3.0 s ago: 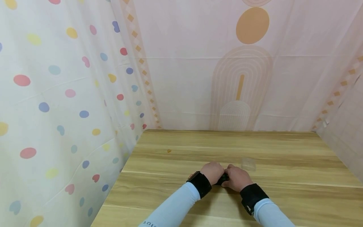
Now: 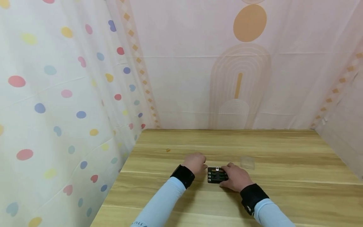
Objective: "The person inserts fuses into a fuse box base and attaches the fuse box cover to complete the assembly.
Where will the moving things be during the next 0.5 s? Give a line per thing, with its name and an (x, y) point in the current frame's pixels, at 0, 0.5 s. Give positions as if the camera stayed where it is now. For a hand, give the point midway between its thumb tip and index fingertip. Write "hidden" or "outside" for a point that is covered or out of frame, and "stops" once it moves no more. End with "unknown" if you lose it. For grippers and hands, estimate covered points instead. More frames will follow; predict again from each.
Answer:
left hand: (196, 166) (189, 162)

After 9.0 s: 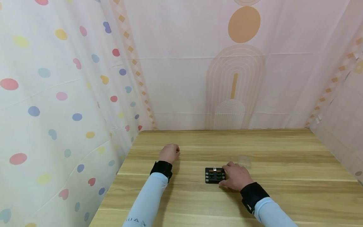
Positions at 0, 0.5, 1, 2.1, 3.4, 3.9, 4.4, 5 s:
left hand: (171, 152) (175, 153) (180, 154) (191, 159) (202, 170) (203, 172) (204, 174) (203, 176)

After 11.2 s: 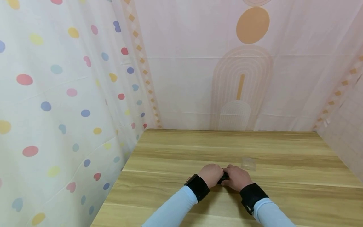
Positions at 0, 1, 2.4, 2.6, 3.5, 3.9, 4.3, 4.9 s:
left hand: (209, 177) (210, 177) (207, 176) (207, 176) (204, 174) (203, 174) stops
right hand: (213, 177) (212, 177) (213, 177) (214, 177) (223, 166) (234, 162) (237, 161) (238, 165)

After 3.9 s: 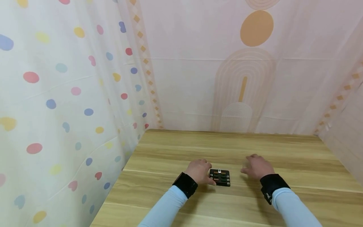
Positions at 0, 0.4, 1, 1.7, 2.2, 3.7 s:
clear plastic fuse box cover: hidden (248, 165) (248, 165) (245, 165) (241, 166) (222, 169)
right hand: (235, 164) (238, 163) (239, 166) (235, 167) (230, 166) (211, 169)

